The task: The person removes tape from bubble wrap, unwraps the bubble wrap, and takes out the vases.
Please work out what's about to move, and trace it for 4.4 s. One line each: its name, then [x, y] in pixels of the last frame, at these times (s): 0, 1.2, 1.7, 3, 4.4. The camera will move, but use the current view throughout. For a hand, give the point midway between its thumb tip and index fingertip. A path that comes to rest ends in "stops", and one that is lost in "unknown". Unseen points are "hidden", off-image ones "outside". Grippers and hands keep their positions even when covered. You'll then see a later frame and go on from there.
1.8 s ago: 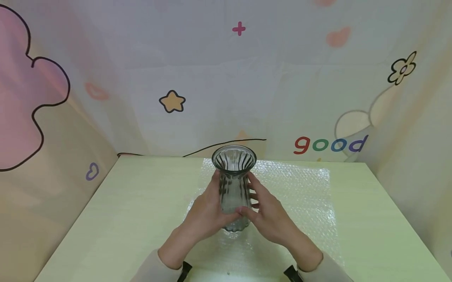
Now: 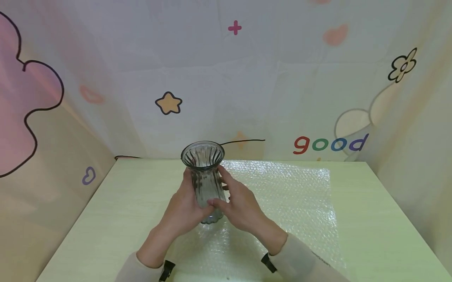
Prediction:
gray ribbed glass vase: [207, 184] [189, 177] [178, 172] [163, 168] [158, 169]
left hand: [210, 180] [195, 173] [185, 171] [171, 167] [164, 168]
right hand: [217, 179] [203, 171] [195, 168] [182, 165] [175, 166]

